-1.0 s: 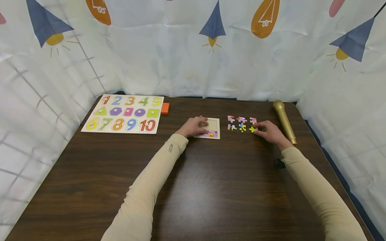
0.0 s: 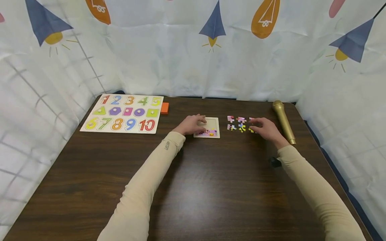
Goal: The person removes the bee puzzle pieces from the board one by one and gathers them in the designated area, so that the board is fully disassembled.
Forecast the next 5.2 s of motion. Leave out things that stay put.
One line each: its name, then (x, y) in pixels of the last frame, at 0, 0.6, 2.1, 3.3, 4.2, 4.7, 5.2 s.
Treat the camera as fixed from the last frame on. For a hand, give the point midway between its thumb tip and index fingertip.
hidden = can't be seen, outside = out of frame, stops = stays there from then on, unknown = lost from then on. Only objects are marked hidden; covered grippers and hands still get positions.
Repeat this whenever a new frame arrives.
left hand: (200, 127) (193, 130) stops
right hand: (246, 126) (209, 128) (191, 133) stops

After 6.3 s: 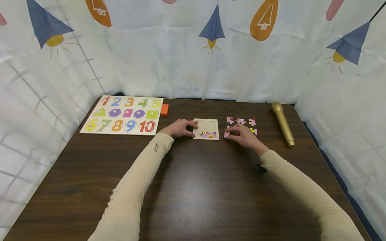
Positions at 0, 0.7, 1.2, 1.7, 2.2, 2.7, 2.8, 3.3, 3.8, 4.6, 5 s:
right hand: (221, 135) (225, 138) (225, 138) (226, 139) (225, 139) (225, 139) (225, 139) (225, 139) (225, 137) (201, 132) (197, 134)

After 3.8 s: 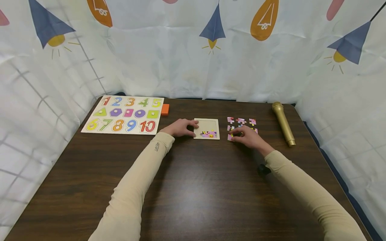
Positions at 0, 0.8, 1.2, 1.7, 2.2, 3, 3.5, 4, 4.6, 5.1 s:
right hand: (226, 136) (202, 132) (198, 133) stops

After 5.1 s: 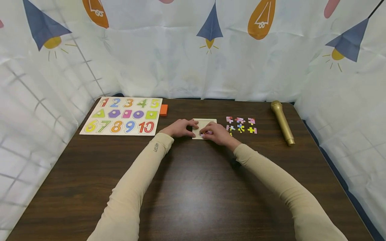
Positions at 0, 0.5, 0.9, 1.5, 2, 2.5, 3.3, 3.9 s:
pink jigsaw piece with bee stripes: (204, 134) (204, 134) (204, 133) (220, 133) (242, 138) stops
right hand: (195, 135) (195, 135) (196, 134) (215, 131) (237, 139) stops

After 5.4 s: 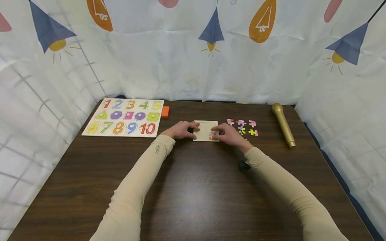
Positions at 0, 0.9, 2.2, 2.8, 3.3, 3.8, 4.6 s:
pink and orange corner jigsaw piece: (212, 136) (212, 136) (211, 136) (211, 136) (212, 136) (223, 136) (255, 141)
right hand: (207, 134) (204, 137) (204, 137) (204, 137) (204, 137) (216, 136) (249, 142)

